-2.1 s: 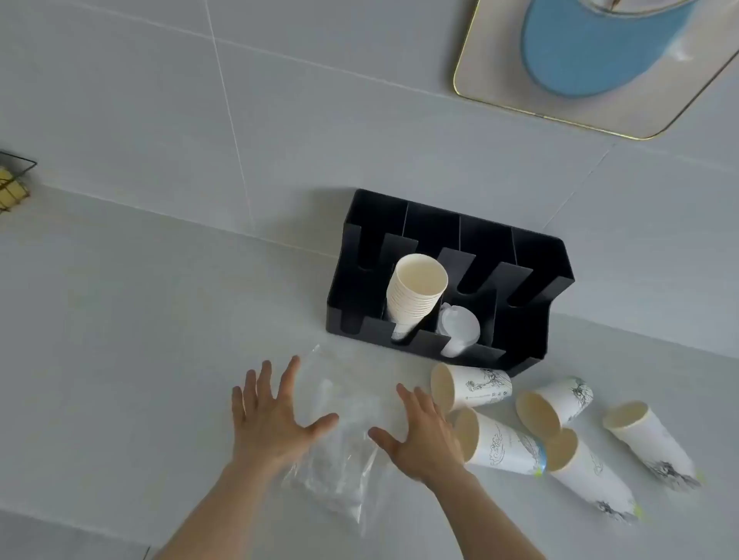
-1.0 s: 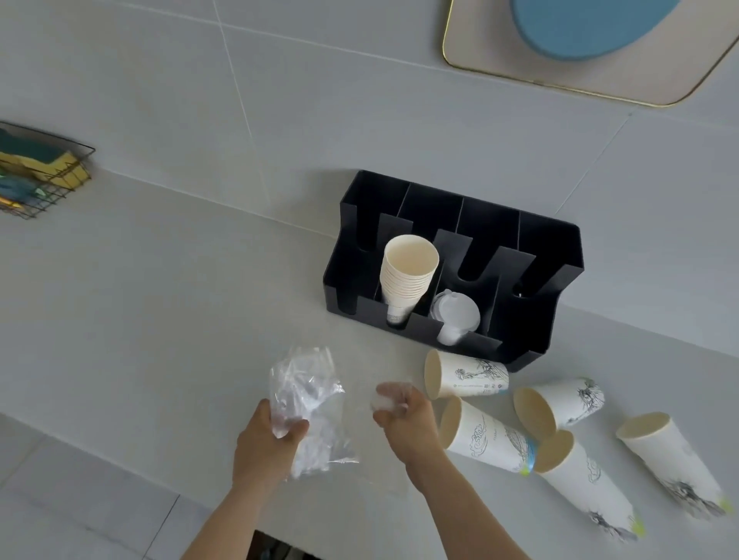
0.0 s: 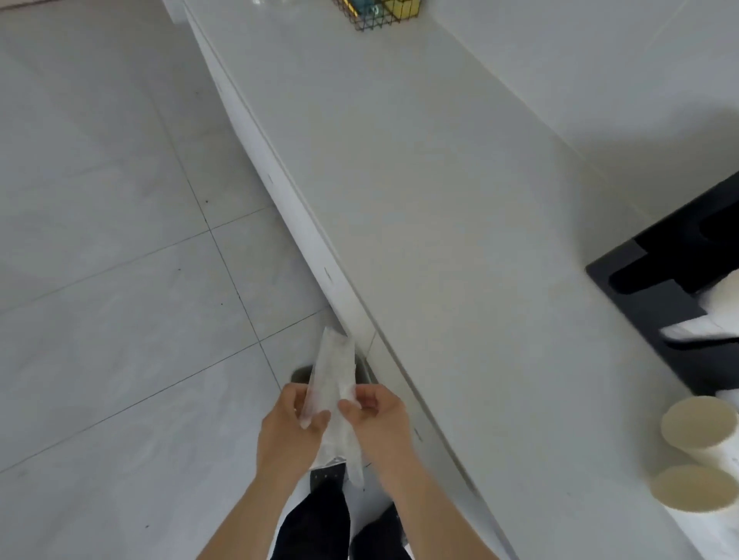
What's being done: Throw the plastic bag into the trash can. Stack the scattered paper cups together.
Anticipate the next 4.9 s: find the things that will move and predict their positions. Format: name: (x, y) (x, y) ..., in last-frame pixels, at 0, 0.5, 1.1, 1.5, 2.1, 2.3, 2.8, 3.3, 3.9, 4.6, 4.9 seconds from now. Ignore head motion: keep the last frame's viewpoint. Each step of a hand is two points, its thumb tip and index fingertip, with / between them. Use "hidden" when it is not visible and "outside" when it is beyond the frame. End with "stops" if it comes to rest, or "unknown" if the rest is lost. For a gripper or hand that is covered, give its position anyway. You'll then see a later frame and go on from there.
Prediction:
white printed paper cup: (704, 508) (704, 508) (704, 508) (704, 508) (704, 508) (704, 508) (704, 508) (684, 513) (681, 499) (670, 493) (644, 486)
left hand: (327, 414)/(315, 397) (327, 426)/(325, 404) (325, 426)/(316, 407) (305, 418)/(301, 390) (290, 364)/(286, 320) (339, 351)/(340, 299) (591, 441)/(599, 370) (735, 552)/(695, 485) outside/(734, 509) outside outside
right hand: (341, 407)/(347, 394) (329, 398)/(327, 398) (328, 405)/(342, 398) (319, 410)/(336, 387) (313, 361)/(336, 329) (377, 359)/(404, 320) (667, 507)/(706, 475) outside outside outside outside

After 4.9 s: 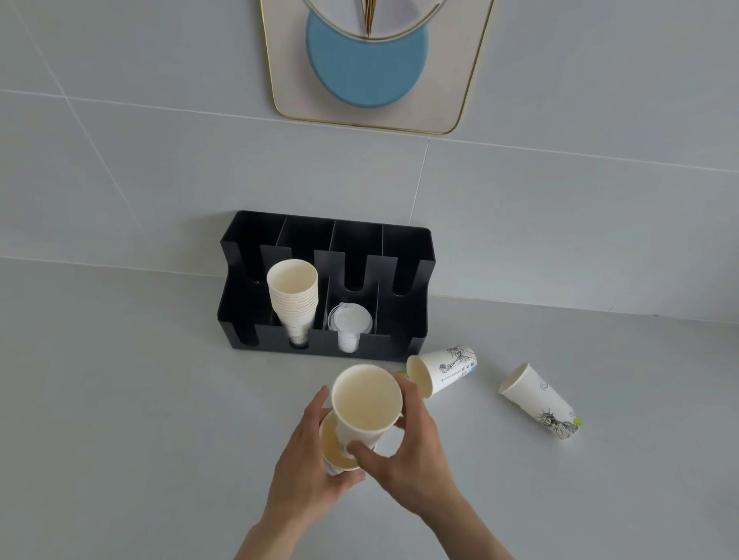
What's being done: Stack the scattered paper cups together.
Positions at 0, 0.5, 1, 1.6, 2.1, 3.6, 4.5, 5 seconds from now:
white printed paper cup: (337, 450) (341, 455) (319, 448) (337, 442) (351, 438) (364, 435) (383, 424) (392, 421)
white printed paper cup: (365, 410) (346, 439) (321, 432) (340, 428) (353, 431) (368, 429) (389, 417) (400, 414)
white printed paper cup: (361, 382) (361, 382) (372, 416) (372, 369) (356, 419) (369, 424) (391, 412) (402, 409)
white printed paper cup: (441, 369) (441, 369) (441, 369) (441, 369) (441, 369) (372, 417) (396, 404) (407, 401)
white printed paper cup: (539, 401) (539, 401) (539, 401) (539, 401) (539, 401) (539, 401) (528, 397) (513, 404)
left hand: (371, 475)/(327, 390) (362, 473)/(337, 400) (338, 461)/(310, 396) (356, 448)/(329, 384) (373, 449)/(346, 377) (392, 457)/(348, 372) (418, 437)/(389, 373) (433, 431)/(400, 371)
right hand: (352, 447)/(382, 380) (345, 464)/(365, 411) (381, 442)/(364, 382) (359, 384)/(398, 332) (395, 407)/(409, 380) (388, 386)/(383, 375) (497, 399)/(519, 364) (498, 417)/(520, 384)

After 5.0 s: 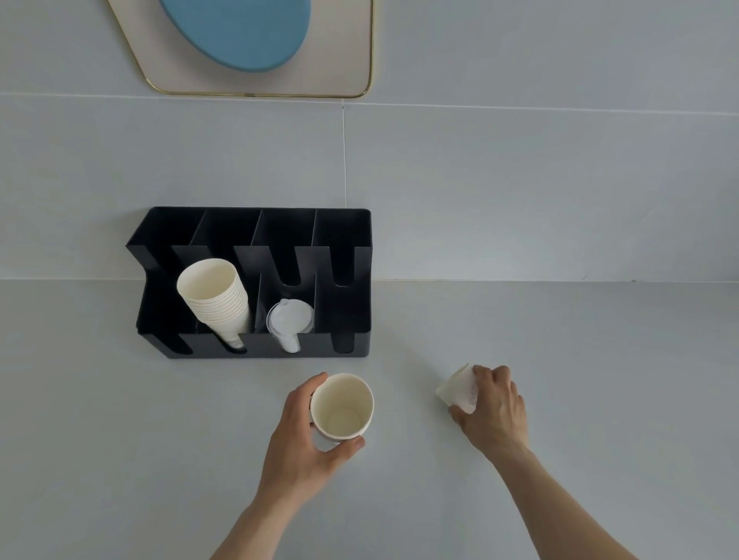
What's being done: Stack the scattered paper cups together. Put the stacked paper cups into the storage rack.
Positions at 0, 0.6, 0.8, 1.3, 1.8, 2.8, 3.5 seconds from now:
white printed paper cup: (339, 424) (337, 436) (340, 436) (341, 430) (317, 398) (164, 253) (194, 288)
white printed paper cup: (341, 419) (338, 431) (341, 431) (341, 425) (316, 393) (164, 246) (195, 283)
white printed paper cup: (342, 415) (339, 426) (342, 427) (341, 420) (316, 387) (163, 238) (195, 279)
white printed paper cup: (342, 408) (330, 431) (329, 433) (331, 423) (283, 389) (29, 196) (88, 244)
white printed paper cup: (471, 394) (345, 379) (340, 403) (340, 410) (309, 373) (126, 211) (171, 261)
left hand: (363, 443)/(327, 378) (366, 447)/(323, 380) (344, 447)/(315, 384) (312, 412)/(310, 403) (278, 366)/(281, 360) (115, 201)/(126, 207) (163, 260)/(161, 264)
right hand: (451, 412)/(475, 374) (335, 415)/(366, 338) (333, 436)/(357, 361) (364, 406)/(368, 383) (342, 360)/(332, 352) (181, 197)/(197, 199) (225, 260)/(228, 258)

